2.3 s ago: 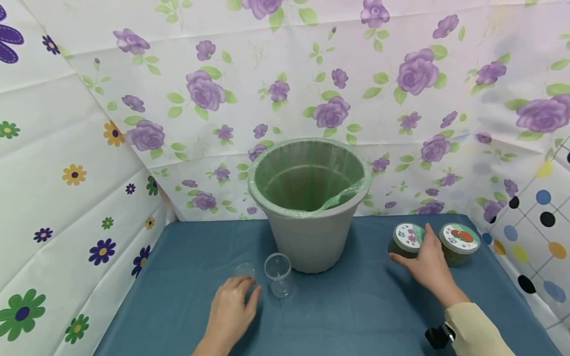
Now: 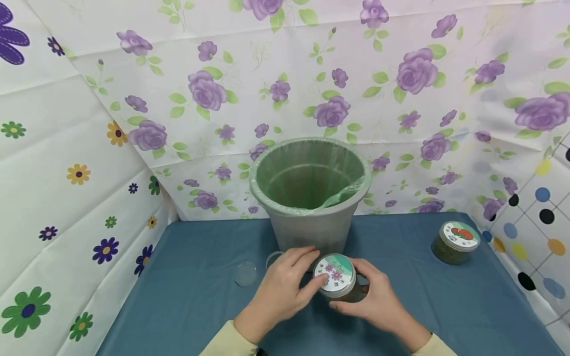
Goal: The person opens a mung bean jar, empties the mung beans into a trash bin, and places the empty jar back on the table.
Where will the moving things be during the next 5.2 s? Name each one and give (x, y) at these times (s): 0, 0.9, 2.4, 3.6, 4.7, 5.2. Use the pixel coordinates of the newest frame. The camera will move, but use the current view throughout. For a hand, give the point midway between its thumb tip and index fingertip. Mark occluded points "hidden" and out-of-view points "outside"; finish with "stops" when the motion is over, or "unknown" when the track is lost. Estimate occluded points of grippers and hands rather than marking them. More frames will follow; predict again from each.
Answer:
jar lid with purple flower label: (335, 274) (331, 288) (329, 276) (333, 282) (334, 278) (330, 281)
left hand: (319, 263) (339, 281) (334, 267) (339, 278) (338, 283) (336, 277)
right hand: (333, 275) (326, 287) (324, 282) (333, 281) stops

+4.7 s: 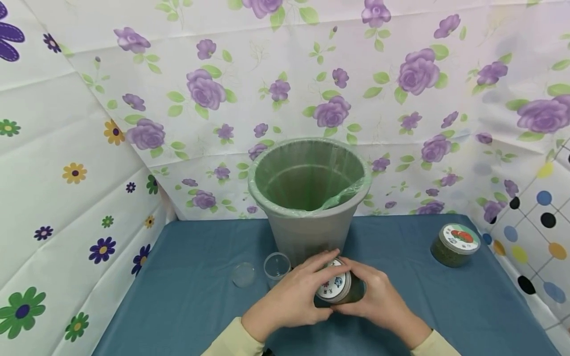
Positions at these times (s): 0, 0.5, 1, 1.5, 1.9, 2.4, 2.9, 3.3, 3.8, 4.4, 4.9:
jar lid with purple flower label: (333, 281) (328, 284) (327, 286) (326, 293) (324, 287) (310, 283) (276, 271) (244, 251) (219, 265) (217, 268) (215, 276)
left hand: (336, 285) (334, 280) (329, 281) (332, 290) (331, 284) (317, 278) (281, 268) (249, 246) (222, 257) (218, 260) (213, 277)

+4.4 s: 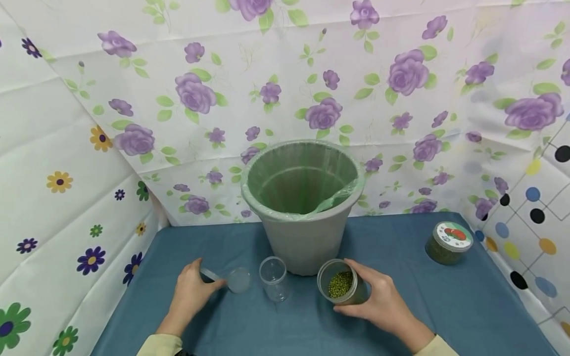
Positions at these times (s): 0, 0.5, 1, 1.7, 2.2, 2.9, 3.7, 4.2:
clear plastic mung bean jar: (342, 283) (343, 281) (346, 279) (364, 255) (388, 230) (410, 207) (405, 196) (398, 182)
jar lid with purple flower label: (211, 275) (208, 283) (211, 285) (207, 287) stops
left hand: (213, 266) (207, 283) (208, 288) (205, 261) (209, 210) (235, 181) (241, 183) (245, 184)
right hand: (336, 280) (337, 279) (340, 277) (359, 254) (382, 229) (402, 205) (396, 193) (388, 183)

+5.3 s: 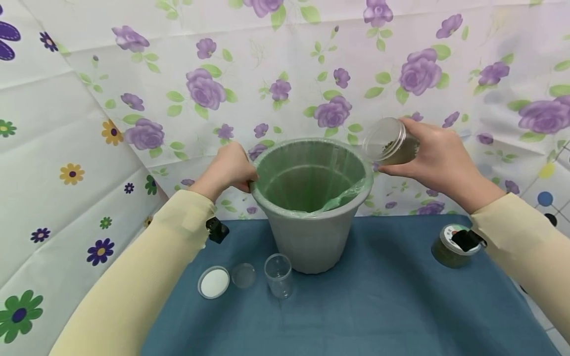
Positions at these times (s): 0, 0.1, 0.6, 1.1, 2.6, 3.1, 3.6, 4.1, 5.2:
clear plastic mung bean jar: (390, 143) (389, 142) (379, 144) (374, 145) (365, 147) (362, 146) stops
right hand: (379, 149) (378, 147) (374, 148) (371, 147) (361, 147) stops

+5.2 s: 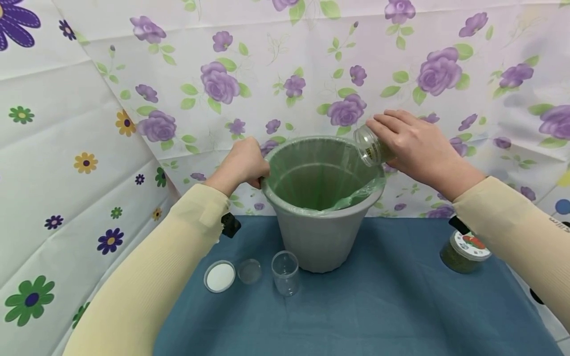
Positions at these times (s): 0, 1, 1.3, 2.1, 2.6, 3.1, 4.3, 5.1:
right hand: (371, 145) (369, 144) (367, 142) (366, 142) (366, 142) (365, 141) (363, 141) (361, 136)

